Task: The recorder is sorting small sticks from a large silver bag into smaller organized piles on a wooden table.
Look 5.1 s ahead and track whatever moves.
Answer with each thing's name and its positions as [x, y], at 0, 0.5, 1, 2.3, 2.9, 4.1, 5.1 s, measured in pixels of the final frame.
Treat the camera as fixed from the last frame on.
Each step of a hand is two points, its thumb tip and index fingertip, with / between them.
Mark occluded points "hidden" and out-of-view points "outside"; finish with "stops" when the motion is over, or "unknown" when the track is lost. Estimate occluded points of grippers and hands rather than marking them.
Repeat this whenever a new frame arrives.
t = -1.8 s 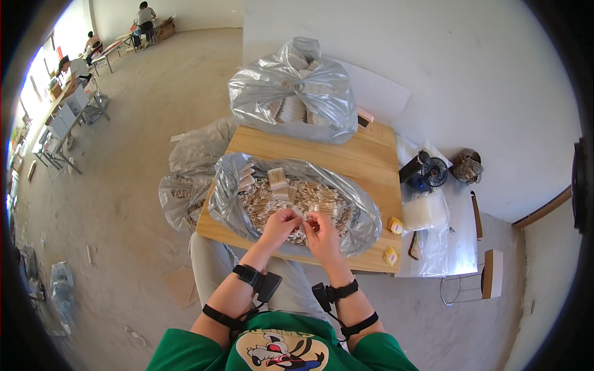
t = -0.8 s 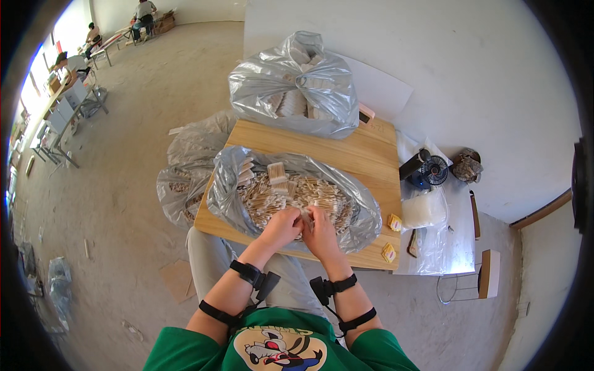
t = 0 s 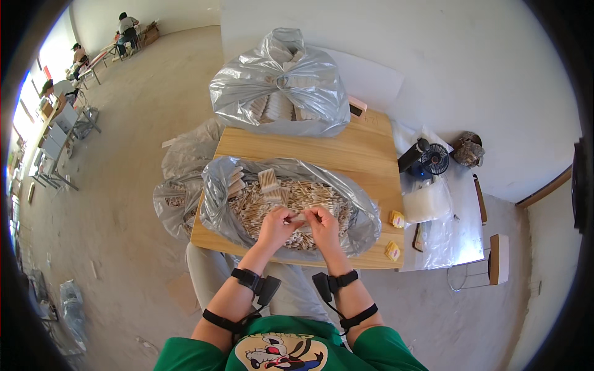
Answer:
clear cotton swab packet: [298, 217] [301, 213] [300, 220] [273, 199] [268, 201] [382, 233] hidden
left hand: [301, 222]/[293, 217] [293, 208]/[287, 211] [296, 208]/[288, 214] [262, 184]/[257, 192] [255, 187]/[252, 197] [353, 204]/[348, 208] [272, 191]/[267, 177]
right hand: [307, 215]/[307, 212] [318, 213]/[313, 214] [314, 213]/[311, 217] [303, 206]/[310, 199] [311, 200]/[310, 194] [388, 235]/[394, 232] [370, 220]/[371, 209]

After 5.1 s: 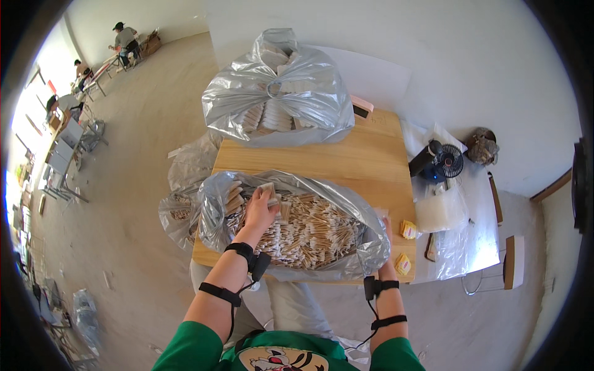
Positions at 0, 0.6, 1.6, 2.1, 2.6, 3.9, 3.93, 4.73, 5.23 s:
clear cotton swab packet: [267, 192] [287, 210] [302, 225] [303, 229] [295, 222] [283, 224] [284, 223] [266, 221] [258, 216]
small yellow label: hidden [288, 212] hidden hidden hidden hidden hidden hidden [289, 230]
left hand: [272, 205]/[267, 191] [267, 207]/[269, 209] [302, 228]/[300, 232] [300, 234]/[294, 236] [286, 226]/[276, 220] [270, 215]/[268, 221] [269, 216]/[267, 222] [249, 214]/[247, 217] [240, 208]/[238, 210]
right hand: [378, 231]/[379, 219] [323, 230]/[327, 219] [305, 234]/[304, 220] [313, 233]/[318, 223] [311, 226]/[310, 220] [302, 219]/[300, 222] [302, 219]/[299, 223] [297, 218]/[304, 212] [289, 230]/[288, 223]

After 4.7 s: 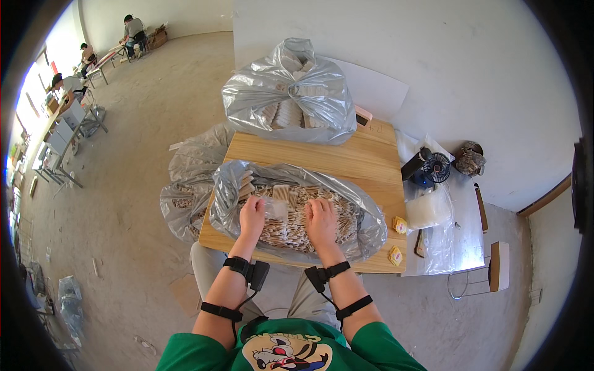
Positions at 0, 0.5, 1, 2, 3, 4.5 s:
clear cotton swab packet: [276, 209] [271, 201] [293, 202] [393, 222] hidden hidden
clear cotton swab packet: [281, 192] [281, 192] [281, 192] [281, 192] [279, 189] [292, 221]
small yellow label: hidden [299, 215] [401, 251] hidden hidden hidden
left hand: [262, 200]/[259, 203] [257, 191]/[254, 193] [280, 193]/[279, 190] [342, 192]/[341, 193] [285, 197]/[272, 186] [293, 223]/[290, 225]
right hand: [308, 204]/[314, 199] [299, 216]/[299, 209] [407, 250]/[405, 246] [396, 233]/[404, 226] [399, 221]/[400, 215] [297, 226]/[298, 222]

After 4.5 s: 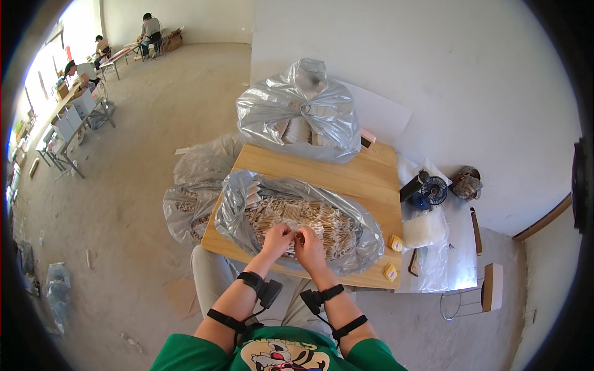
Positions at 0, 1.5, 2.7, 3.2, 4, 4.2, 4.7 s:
clear cotton swab packet: [293, 232] [297, 234] [299, 217] [294, 222] [274, 212] [262, 211] [274, 218]
small yellow label: hidden hidden hidden [289, 226] [347, 244] [361, 247] [393, 255]
left hand: [293, 234]/[291, 236] [289, 239]/[288, 237] [286, 209]/[282, 210] [278, 209]/[273, 218] [263, 195]/[263, 207] [246, 195]/[249, 206] [259, 202]/[259, 211]
right hand: [297, 237]/[298, 233] [301, 235]/[303, 231] [307, 223]/[306, 219] [317, 218]/[316, 221] [284, 235]/[284, 220] [285, 228]/[284, 222] [393, 260]/[397, 254]

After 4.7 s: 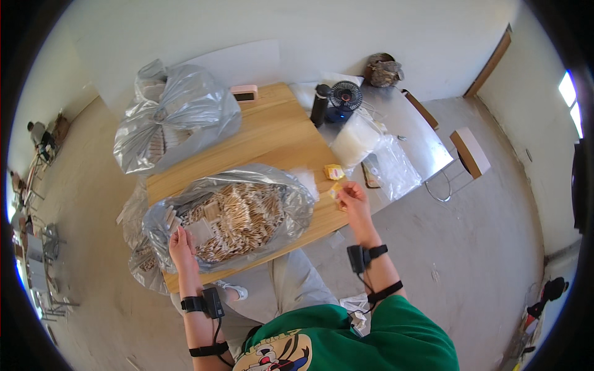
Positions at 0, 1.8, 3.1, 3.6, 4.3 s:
clear cotton swab packet: [212, 211] [217, 212] [232, 214] [230, 230] [232, 227]
left hand: [179, 226]/[185, 233] [221, 216]/[210, 213] [220, 226]/[223, 230] [228, 231]/[229, 234] [230, 234]/[230, 238]
right hand: [340, 194]/[340, 186] [302, 198]/[298, 184] [237, 205]/[238, 203] [231, 234]/[226, 225] [232, 236]/[229, 222]

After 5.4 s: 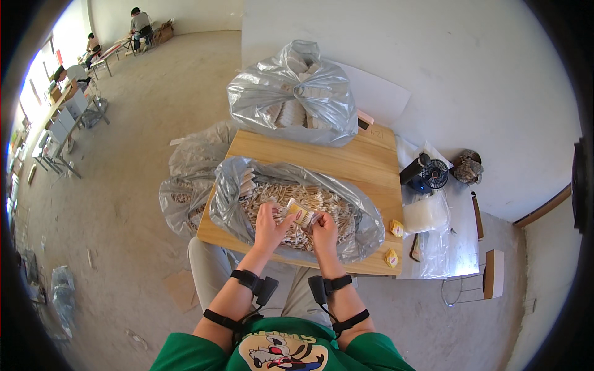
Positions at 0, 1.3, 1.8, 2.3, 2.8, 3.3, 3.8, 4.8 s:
clear cotton swab packet: [300, 213] [291, 216] [276, 214] [253, 210] [243, 209] [294, 221] [366, 251] hidden
small yellow label: [300, 214] [292, 216] [278, 213] [264, 215] [292, 217] [391, 256] [405, 254] hidden
left hand: [291, 213]/[278, 210] [277, 200]/[276, 209] [258, 200]/[256, 211] [247, 196]/[241, 205] [226, 196]/[227, 205] [283, 200]/[284, 209] [366, 241]/[364, 244] [247, 190]/[243, 178]
right hand: [312, 219]/[310, 214] [308, 207]/[305, 212] [307, 201]/[308, 209] [275, 215]/[274, 205] [294, 219]/[293, 214] [393, 258]/[396, 257] [372, 259]/[378, 245] [368, 232]/[374, 222]

